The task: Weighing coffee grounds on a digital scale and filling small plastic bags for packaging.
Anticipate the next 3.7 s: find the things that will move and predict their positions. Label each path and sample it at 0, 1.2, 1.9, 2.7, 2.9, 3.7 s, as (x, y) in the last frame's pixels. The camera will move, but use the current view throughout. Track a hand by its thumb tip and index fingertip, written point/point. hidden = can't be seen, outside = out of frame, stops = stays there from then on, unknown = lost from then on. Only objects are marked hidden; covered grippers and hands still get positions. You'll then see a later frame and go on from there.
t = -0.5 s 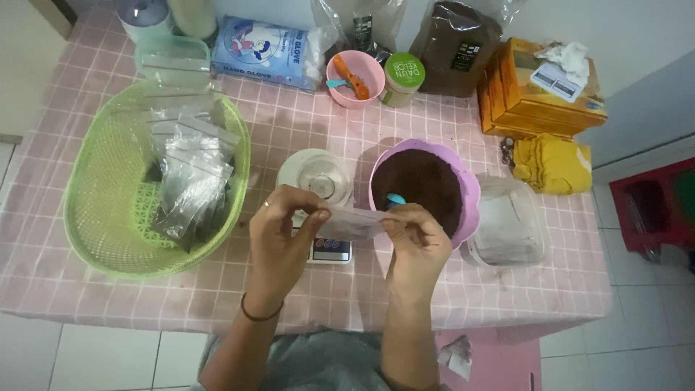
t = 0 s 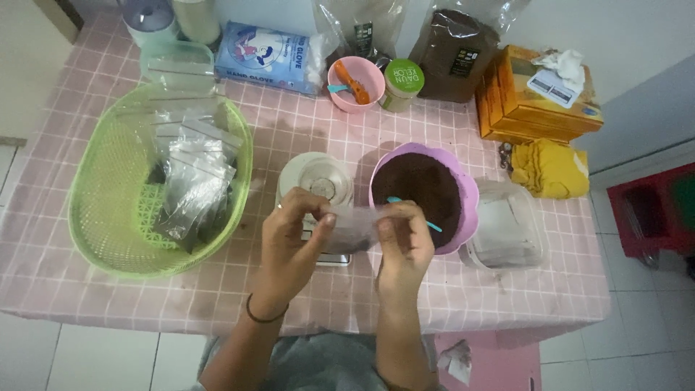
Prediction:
small clear zip bag of coffee grounds: (351, 231) (341, 227) (196, 206) (147, 218) (133, 203) (145, 193)
left hand: (332, 215)/(331, 213) (337, 227)/(337, 224) (183, 208)/(187, 202) (148, 203)/(156, 205) (120, 201)/(124, 207) (251, 206)/(263, 154)
right hand: (378, 219)/(384, 215) (346, 229)/(351, 226) (243, 183)/(243, 187) (176, 189)/(184, 199) (178, 179)/(182, 193) (265, 169)/(231, 132)

